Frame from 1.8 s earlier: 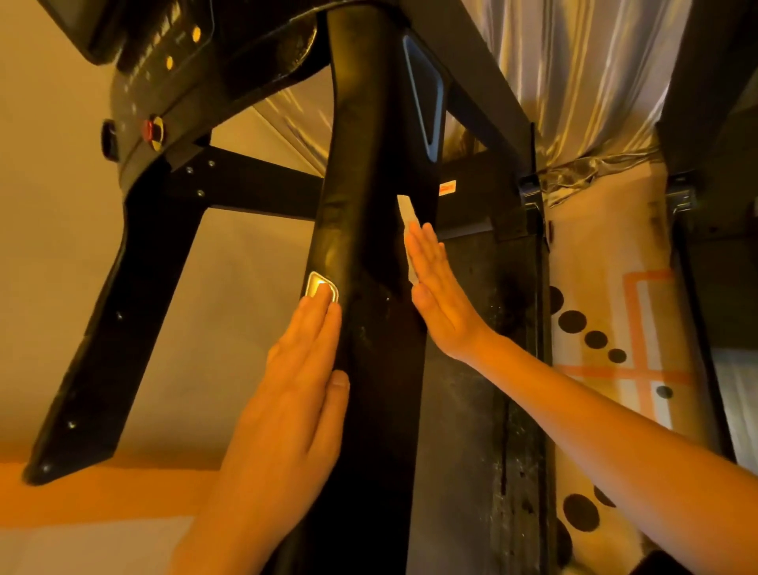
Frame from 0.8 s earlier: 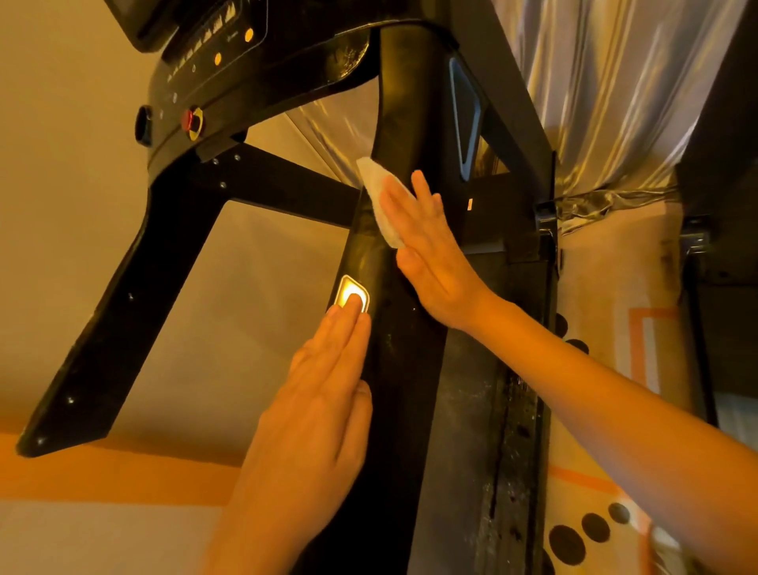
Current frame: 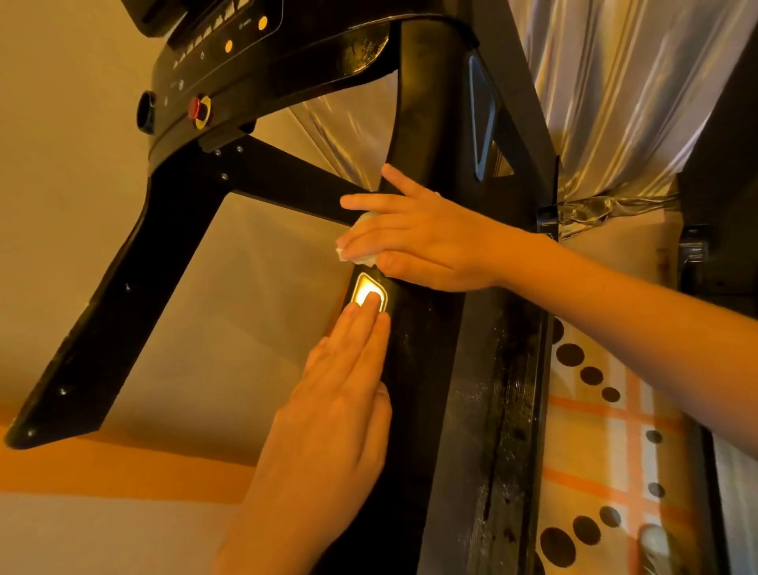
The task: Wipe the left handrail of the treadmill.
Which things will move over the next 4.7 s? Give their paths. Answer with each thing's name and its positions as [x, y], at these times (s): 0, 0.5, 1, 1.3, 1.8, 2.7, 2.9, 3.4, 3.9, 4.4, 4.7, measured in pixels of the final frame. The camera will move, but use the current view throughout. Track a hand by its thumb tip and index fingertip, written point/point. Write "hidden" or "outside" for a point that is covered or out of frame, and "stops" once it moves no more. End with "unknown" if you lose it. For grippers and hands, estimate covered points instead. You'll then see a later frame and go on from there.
white cleaning wipe: [359, 241] [357, 247] [374, 233] [413, 235] [394, 236] [356, 251] [375, 246] [411, 230] [418, 242] [420, 254] [413, 250]
right hand: [373, 249]/[344, 246] [375, 248]/[346, 241] [403, 251]/[368, 222] [430, 279]/[420, 229] [422, 272]/[405, 221] [367, 245]/[347, 255] [390, 255]/[361, 234] [427, 272]/[413, 220] [429, 291]/[425, 238] [434, 301]/[427, 249] [433, 296]/[421, 247]

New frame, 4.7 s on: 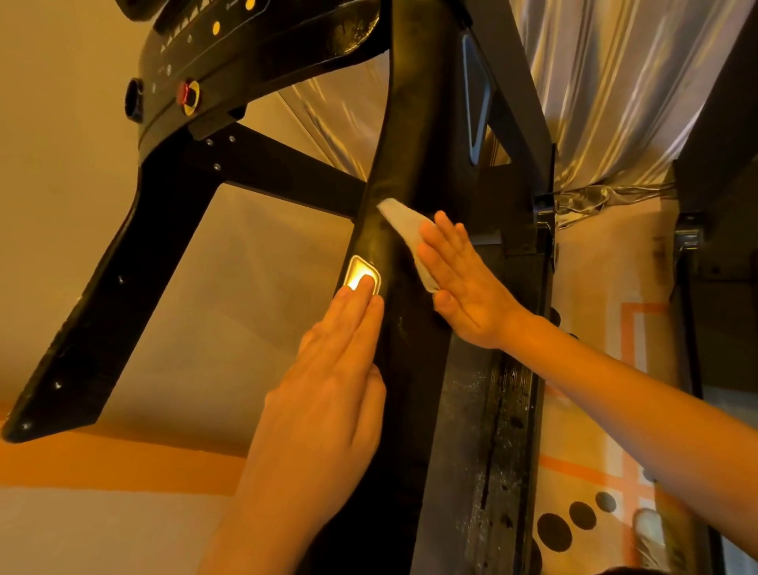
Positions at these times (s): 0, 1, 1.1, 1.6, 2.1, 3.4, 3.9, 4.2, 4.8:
white cleaning wipe: [407, 232] [365, 246] [387, 240] [386, 240] [393, 233] [377, 244] [372, 254] [397, 253] [389, 263]
left hand: [383, 369]/[383, 285] [374, 407]/[375, 317] [375, 416]/[375, 327] [375, 424]/[377, 329] [367, 444]/[378, 357] [369, 459]/[376, 352] [371, 450]/[379, 352] [369, 449]/[376, 355] [370, 459]/[378, 352]
right hand: [428, 280]/[415, 229] [394, 266]/[368, 216] [415, 279]/[393, 228] [410, 282]/[395, 229] [414, 283]/[404, 225] [409, 293]/[395, 236] [403, 299]/[390, 242] [414, 307]/[413, 248] [400, 276]/[392, 222]

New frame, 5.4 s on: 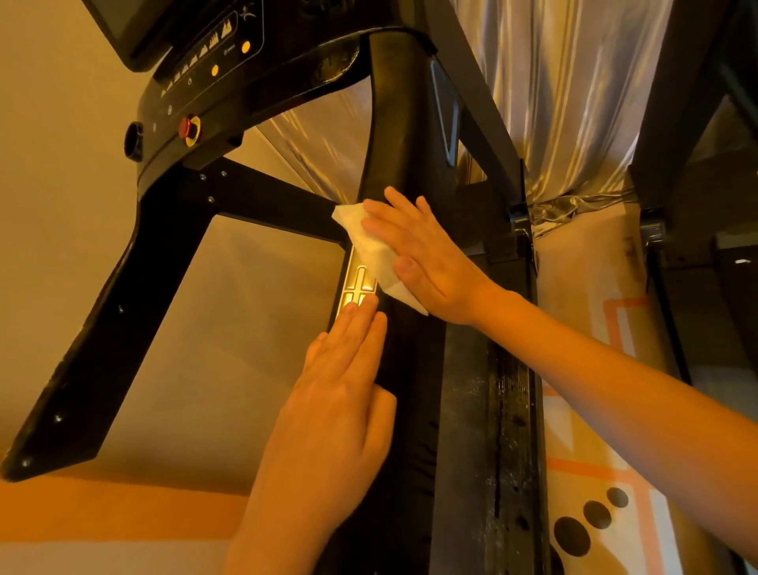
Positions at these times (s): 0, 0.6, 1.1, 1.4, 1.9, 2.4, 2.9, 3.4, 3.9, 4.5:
white cleaning wipe: [375, 253] [396, 247] [405, 250] [373, 247] [368, 280] [415, 280] [388, 256] [370, 275] [417, 274] [396, 270]
left hand: [387, 384]/[387, 301] [388, 377]/[387, 302] [387, 381]/[386, 303] [384, 381]/[386, 304] [386, 378]/[384, 303] [380, 391]/[380, 316] [371, 434]/[362, 360] [374, 436]/[362, 357] stops
right hand: [388, 247]/[367, 214] [412, 265]/[401, 218] [417, 281]/[411, 228] [394, 269]/[380, 220] [371, 269]/[338, 252] [422, 312]/[408, 264] [408, 288]/[386, 241] [402, 297]/[365, 256] [420, 315]/[406, 262] [409, 311]/[392, 260]

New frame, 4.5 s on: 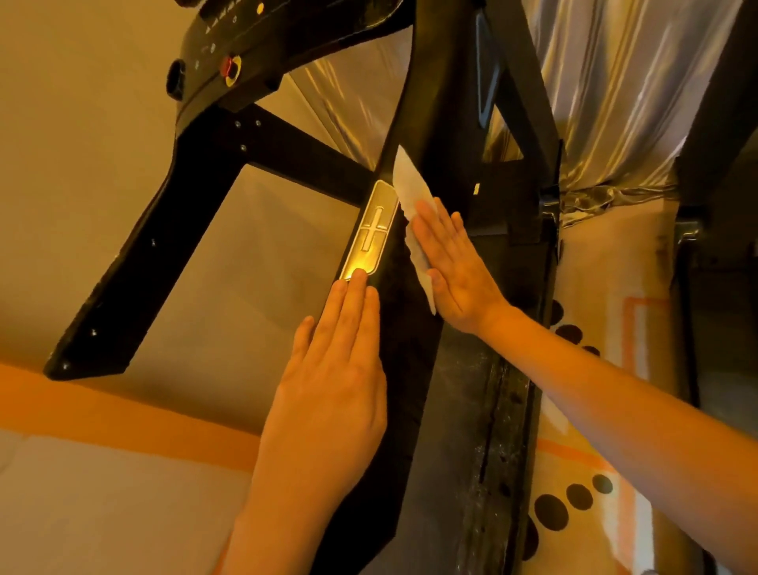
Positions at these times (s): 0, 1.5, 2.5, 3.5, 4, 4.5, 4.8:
white cleaning wipe: [412, 216] [418, 216] [439, 264] [422, 255] [436, 259] [371, 242] [432, 286]
left hand: [376, 354]/[369, 291] [371, 403]/[383, 316] [362, 416]/[374, 340] stops
right hand: [420, 256]/[410, 206] [426, 266]/[424, 215] [440, 268]/[442, 225] [420, 268]/[427, 220] [438, 268]/[436, 226] [383, 253]/[361, 219] [432, 304]/[429, 259]

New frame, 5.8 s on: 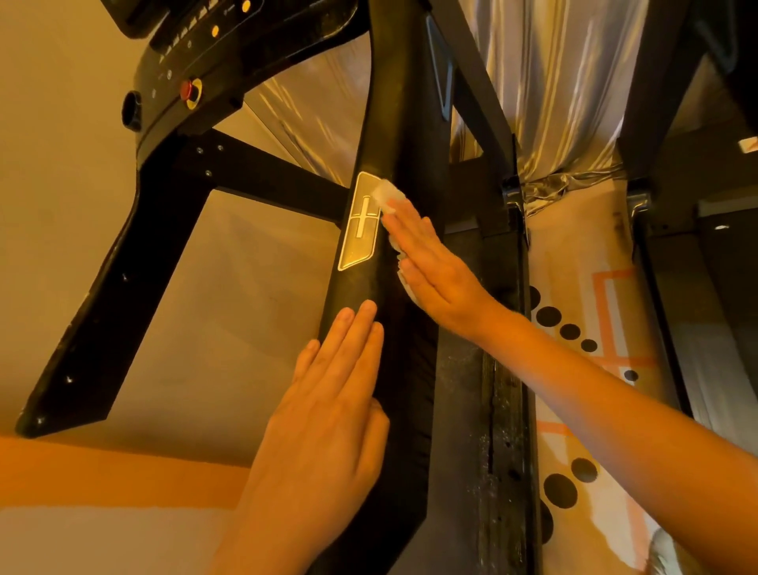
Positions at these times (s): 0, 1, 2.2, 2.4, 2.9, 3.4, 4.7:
white cleaning wipe: [393, 235] [423, 271] [348, 251] [355, 248] [384, 238] [430, 305] [404, 331]
left hand: [380, 393]/[382, 316] [371, 426]/[370, 344] [366, 440]/[372, 358] [368, 440]/[370, 357] [372, 438]/[373, 358] [367, 455]/[368, 353] [369, 439]/[373, 359]
right hand: [398, 255]/[386, 210] [422, 289]/[420, 244] [364, 263]/[337, 244] [380, 269]/[357, 241] [394, 268]/[387, 226] [430, 284]/[436, 262] [395, 295]/[378, 244]

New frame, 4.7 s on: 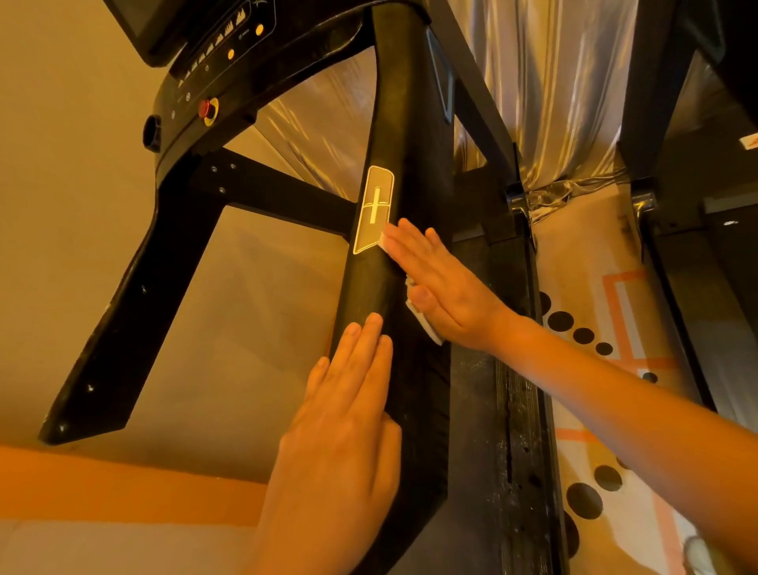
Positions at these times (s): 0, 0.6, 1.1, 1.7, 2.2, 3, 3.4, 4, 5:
white cleaning wipe: [418, 312] [411, 312] [438, 332] [430, 325] [398, 306] [379, 314] [430, 354] [443, 348] [420, 317]
left hand: [389, 406]/[391, 332] [388, 407]/[388, 330] [385, 421]/[389, 341] [383, 445]/[379, 370] [388, 457]/[377, 381] [394, 464]/[384, 382] stops
right hand: [409, 275]/[390, 230] [384, 265]/[352, 240] [428, 300]/[423, 257] [425, 288]/[420, 241] [392, 269]/[376, 227] [369, 278]/[345, 252] [424, 325]/[422, 277] [437, 316]/[442, 270] [414, 286]/[405, 239]

